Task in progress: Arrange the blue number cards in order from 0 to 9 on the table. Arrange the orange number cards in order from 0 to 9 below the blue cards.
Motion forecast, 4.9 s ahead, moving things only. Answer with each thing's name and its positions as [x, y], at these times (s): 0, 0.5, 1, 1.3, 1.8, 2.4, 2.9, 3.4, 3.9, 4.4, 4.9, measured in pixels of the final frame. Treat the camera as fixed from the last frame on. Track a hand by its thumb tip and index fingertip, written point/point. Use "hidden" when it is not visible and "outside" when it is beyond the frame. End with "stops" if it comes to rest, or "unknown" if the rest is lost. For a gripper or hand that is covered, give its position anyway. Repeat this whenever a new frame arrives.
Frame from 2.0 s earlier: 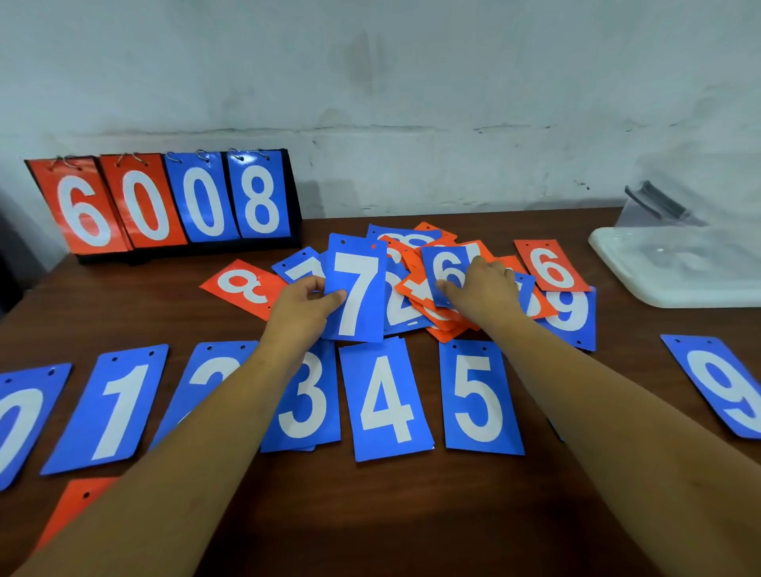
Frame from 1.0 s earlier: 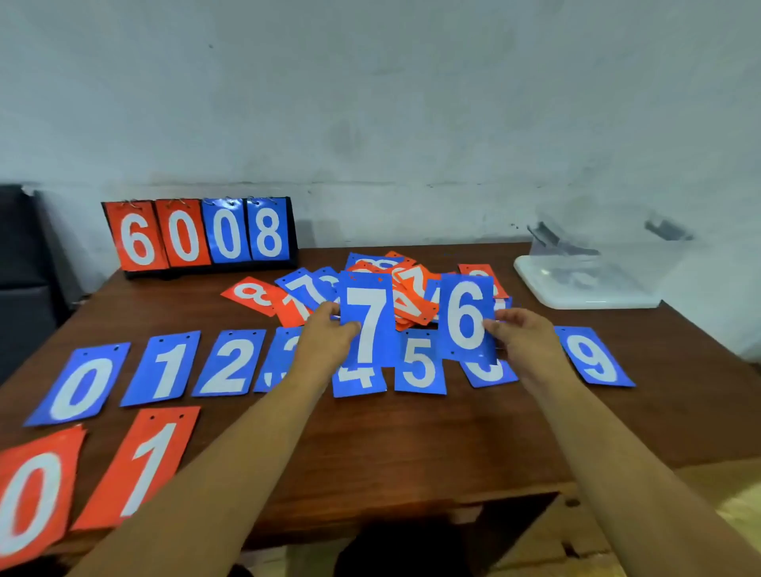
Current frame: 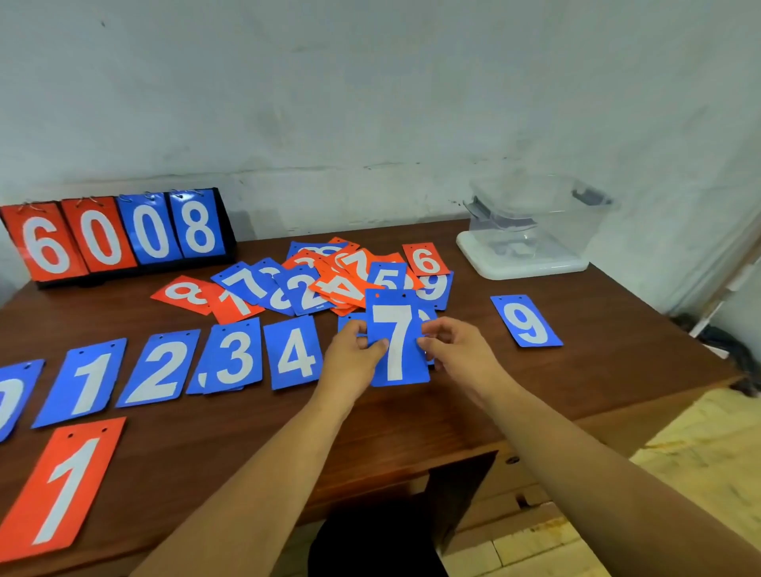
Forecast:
blue 7 card: [396, 338] [477, 333] stops
orange 4 card: [342, 289] [342, 289] [342, 289] [342, 289] [350, 286] [265, 270] [246, 297] [225, 302] [231, 335] [143, 373] [48, 399]
blue 2 card: [304, 292] [304, 292] [304, 292] [304, 292] [304, 292] [304, 292] [291, 280] [275, 268] [208, 300] [182, 376] [152, 362]
blue 5 card: [386, 280] [386, 280] [386, 280] [386, 280] [382, 265] [359, 277] stops
left hand: [386, 333]/[375, 328] [438, 364]/[441, 345] [410, 326]/[405, 311] [345, 289]/[334, 270] [343, 293]/[332, 270] [258, 260]/[256, 263] [236, 288]/[234, 289] [215, 292]/[212, 291] [195, 312]/[209, 309] [158, 376]/[159, 363] [25, 404]/[37, 396]
right hand: [418, 334]/[418, 331] [505, 328]/[503, 327] [463, 300]/[470, 299] [398, 285]/[407, 279] [375, 279]/[374, 273] [316, 288]/[340, 287] [292, 305]/[319, 293] [304, 273]/[308, 272] [251, 323]/[250, 314] [209, 357]/[221, 333] [175, 343]/[186, 340]

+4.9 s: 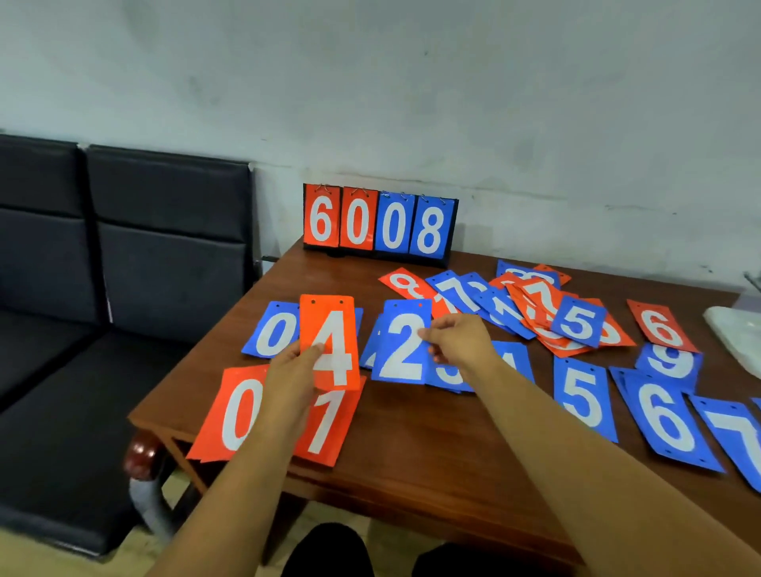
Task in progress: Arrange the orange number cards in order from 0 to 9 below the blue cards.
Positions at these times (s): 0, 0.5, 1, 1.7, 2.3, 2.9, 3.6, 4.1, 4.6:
orange 4 card: [329, 343] [336, 350] [410, 408] [488, 455] [488, 468] stops
blue 2 card: [404, 341] [390, 340] stops
blue 5 card: [578, 321] [578, 321] [578, 321] [578, 321] [578, 321] [573, 317] [502, 294] [490, 295] [472, 301]
orange 2 card: [539, 299] [539, 299] [539, 299] [539, 299] [539, 299] [539, 299] [545, 302] [543, 302] [540, 321]
orange 1 card: [326, 420] [326, 420] [326, 420] [329, 401] [319, 414] stops
left hand: [322, 342]/[326, 338] [325, 351]/[326, 349] [353, 395]/[353, 381] [336, 427]/[338, 413] [439, 350]/[431, 341] [511, 326]/[513, 313] [482, 292]/[486, 294] [472, 294]/[475, 298] [452, 298]/[455, 304]
right hand: [422, 332]/[430, 332] [399, 321]/[412, 323] [435, 397]/[440, 395] [513, 469]/[498, 425] [544, 370]/[553, 360] [551, 334]/[567, 324] [548, 316]/[562, 303] [570, 306]/[568, 301] [592, 293]/[581, 292]

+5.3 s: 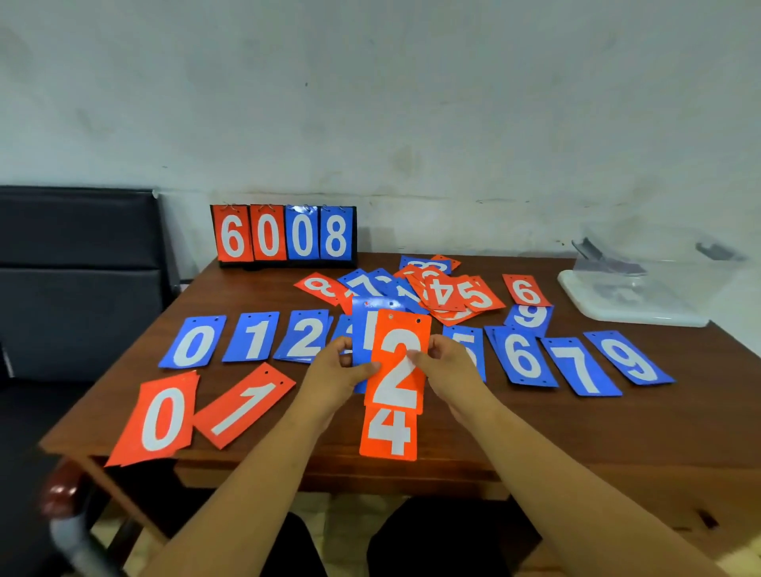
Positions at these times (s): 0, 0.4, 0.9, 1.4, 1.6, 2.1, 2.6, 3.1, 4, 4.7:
blue 5 card: [370, 333] [265, 354] [256, 372] [334, 355] [344, 355] [424, 344] [467, 353] stops
orange 2 card: [398, 360] [348, 401] [318, 423] stops
orange 1 card: [244, 404] [244, 404] [244, 404] [257, 396] [253, 400] [235, 405] stops
orange 5 card: [473, 294] [473, 294] [473, 294] [473, 294] [473, 294] [473, 294] [473, 294] [473, 294] [469, 276] [405, 281]
left hand: [380, 359]/[367, 349] [264, 364]/[254, 361] [255, 377]/[243, 377] [250, 416]/[257, 398] [263, 411]/[261, 392] [354, 369]/[354, 360] [415, 362]/[418, 358] [415, 363]/[417, 358] [444, 278]/[432, 289] [389, 277]/[389, 276]
right hand: [408, 346]/[412, 346] [364, 386]/[372, 385] [317, 371]/[331, 384] [359, 351]/[359, 361] [368, 348]/[369, 356] [449, 337]/[450, 340] [493, 349]/[498, 357] [457, 347]/[462, 338] [482, 282]/[484, 288] [435, 281]/[448, 299]

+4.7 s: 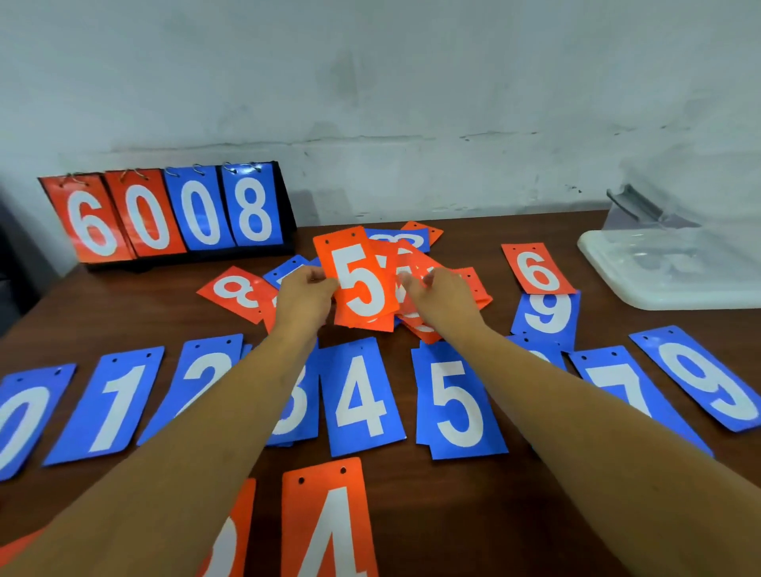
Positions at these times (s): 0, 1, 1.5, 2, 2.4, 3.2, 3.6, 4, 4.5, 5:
orange 1 card: [18, 550] [18, 550] [75, 548] [98, 534] [71, 570] outside stops
orange 5 card: [357, 277] [274, 432] [146, 519] [183, 551] [220, 495] [434, 525] [433, 538] stops
orange 8 card: [235, 292] [235, 292] [235, 292] [235, 292] [235, 292] [235, 292] [235, 292] [235, 292] [240, 293] [218, 280]
blue 1 card: [359, 299] [359, 299] [359, 299] [359, 299] [359, 299] [359, 299] [359, 299] [359, 299] [346, 279] [330, 277]
left hand: [331, 272]/[332, 271] [210, 452]/[215, 438] outside/[33, 548] outside/[66, 542] outside/[53, 551] outside/[340, 571] outside/[339, 529] [267, 362]/[267, 342] [253, 309]/[226, 282] [207, 293]/[193, 268]
right hand: [403, 273]/[424, 299] [288, 425]/[303, 437] [137, 523]/[144, 541] [161, 551]/[173, 552] [207, 527]/[213, 525] [452, 557]/[471, 543] [450, 500]/[473, 486] [387, 345]/[403, 330] [313, 303]/[331, 279] [327, 257]/[333, 255]

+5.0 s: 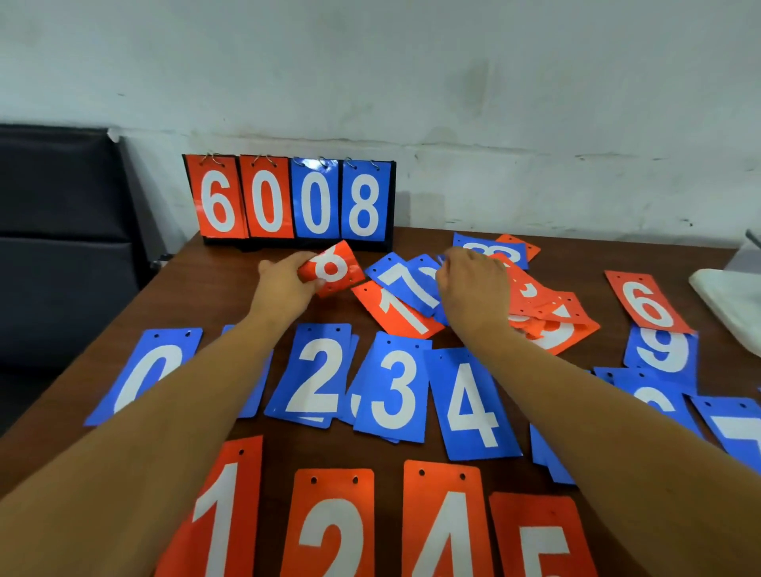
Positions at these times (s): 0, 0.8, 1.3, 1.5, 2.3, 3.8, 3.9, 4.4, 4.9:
orange 8 card: [332, 269] [336, 292] [353, 377] [394, 466] [162, 427] [621, 478] [679, 502] outside outside
blue 1 card: [446, 281] [437, 272] [435, 455] [473, 507] [323, 422] [238, 363] stops
left hand: [323, 280]/[311, 254] [325, 309]/[289, 287] [314, 410]/[328, 402] [388, 513]/[384, 476] [144, 486]/[136, 447] [627, 557]/[602, 500] [686, 558]/[642, 506] outside outside
right hand: [446, 262]/[448, 260] [457, 304]/[480, 265] [480, 454]/[477, 423] [493, 492]/[482, 435] [357, 431]/[362, 431] [679, 502]/[669, 497] outside/[744, 518] outside outside

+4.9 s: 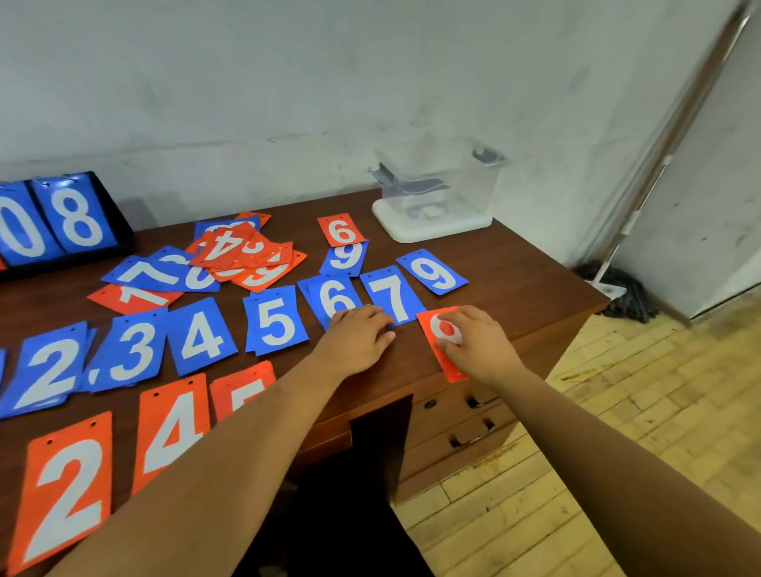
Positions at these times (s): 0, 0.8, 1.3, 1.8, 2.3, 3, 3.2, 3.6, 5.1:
orange 6 card: [340, 230] [340, 230] [340, 230] [340, 230] [340, 230] [327, 228] [319, 221] [256, 235] [151, 282]
orange 4 card: [222, 247] [222, 247] [222, 247] [222, 247] [222, 247] [228, 244] [230, 242] [242, 227] hidden
orange 3 card: hidden hidden hidden hidden [258, 247] [258, 247] [258, 247] hidden [206, 246]
left hand: [392, 330]/[393, 318] [423, 353]/[405, 339] [412, 305]/[411, 291] [393, 311]/[399, 295] [342, 283]/[345, 269] [270, 263]/[264, 249] [263, 257]/[265, 249] [240, 219]/[248, 233] [123, 279]/[119, 272]
right hand: [435, 337]/[440, 312] [464, 326]/[477, 327] [441, 314]/[447, 302] [451, 320]/[451, 308] [411, 281]/[414, 275] [324, 242]/[337, 238] [333, 228]/[336, 233] [260, 250]/[262, 249] [259, 239]/[233, 234]

